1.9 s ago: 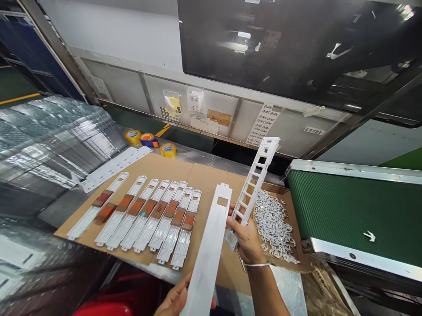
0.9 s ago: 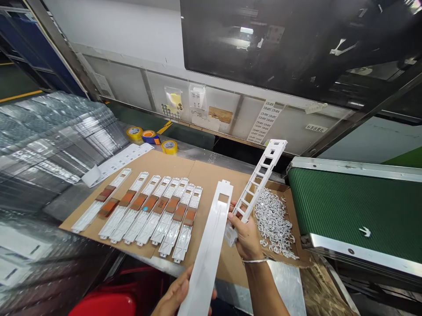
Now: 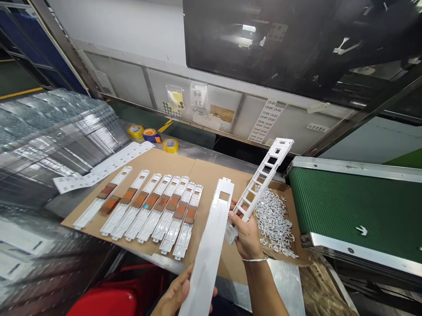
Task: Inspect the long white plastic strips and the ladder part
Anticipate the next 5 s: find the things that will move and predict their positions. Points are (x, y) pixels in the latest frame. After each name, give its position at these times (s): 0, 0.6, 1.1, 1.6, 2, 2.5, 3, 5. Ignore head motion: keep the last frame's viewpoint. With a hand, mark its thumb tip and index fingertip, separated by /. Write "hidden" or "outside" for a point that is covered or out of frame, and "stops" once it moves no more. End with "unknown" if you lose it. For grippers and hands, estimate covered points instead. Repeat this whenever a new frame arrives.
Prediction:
left hand: (190, 276)/(200, 264) (190, 275)/(205, 266) (192, 275)/(202, 264) (190, 278)/(200, 265) (188, 283)/(203, 264) (191, 277)/(203, 264) (190, 277)/(202, 260) (183, 235)/(188, 221)

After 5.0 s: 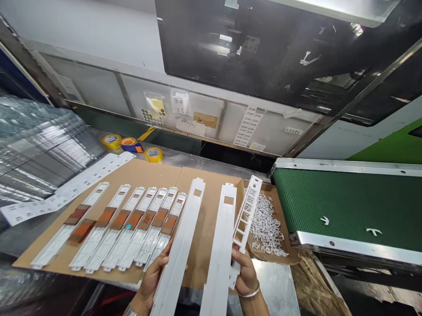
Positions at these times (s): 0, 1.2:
long white plastic strip: (179, 248) (172, 253)
left hand: (172, 256)/(177, 238) (161, 274)/(183, 267)

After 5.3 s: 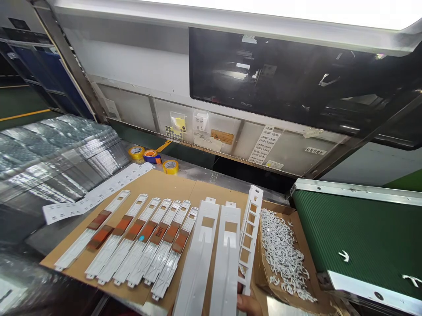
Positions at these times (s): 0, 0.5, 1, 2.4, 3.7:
white plastic ladder part: (249, 241) (249, 240) (246, 244) hidden (248, 250)
long white plastic strip: (226, 272) (226, 272) (225, 281) hidden (223, 291)
long white plastic strip: hidden hidden (195, 278) (190, 291) (192, 288)
right hand: (239, 297)/(229, 267) (240, 298)/(233, 275) (234, 294)/(224, 278) unknown

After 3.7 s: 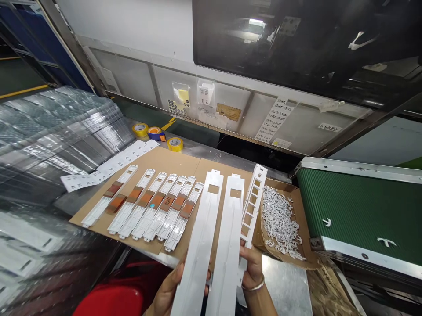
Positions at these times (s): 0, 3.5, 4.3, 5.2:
left hand: (185, 265)/(203, 259) (186, 263)/(207, 260) (190, 258)/(210, 256) (189, 259)/(209, 256)

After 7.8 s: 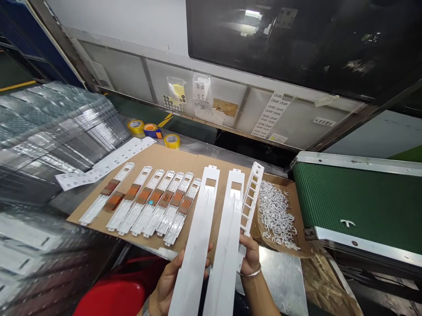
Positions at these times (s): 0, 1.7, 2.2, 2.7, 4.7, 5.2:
left hand: (186, 252)/(206, 247) (188, 243)/(209, 240) (190, 241)/(209, 238) (188, 245)/(207, 241) (188, 252)/(206, 248) (189, 252)/(207, 248)
right hand: (238, 236)/(222, 233) (237, 233)/(233, 227) (237, 234)/(233, 226) (237, 234)/(228, 227) (240, 239)/(222, 235) (239, 240)/(227, 232)

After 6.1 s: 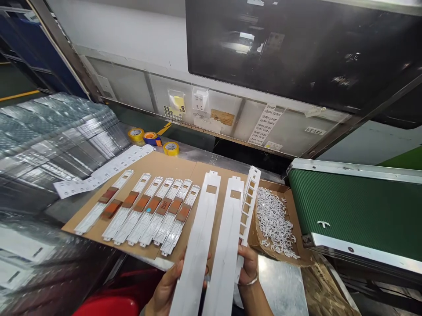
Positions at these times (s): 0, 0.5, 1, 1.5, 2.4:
white plastic ladder part: (247, 215) (246, 215) (246, 215) (245, 214) (233, 220)
long white plastic strip: (227, 246) (226, 246) (226, 246) (224, 246) (214, 246)
left hand: (186, 263)/(201, 251) (185, 259)/(204, 253) (186, 257)/(204, 252) (185, 257)/(206, 255) (193, 243)/(200, 238)

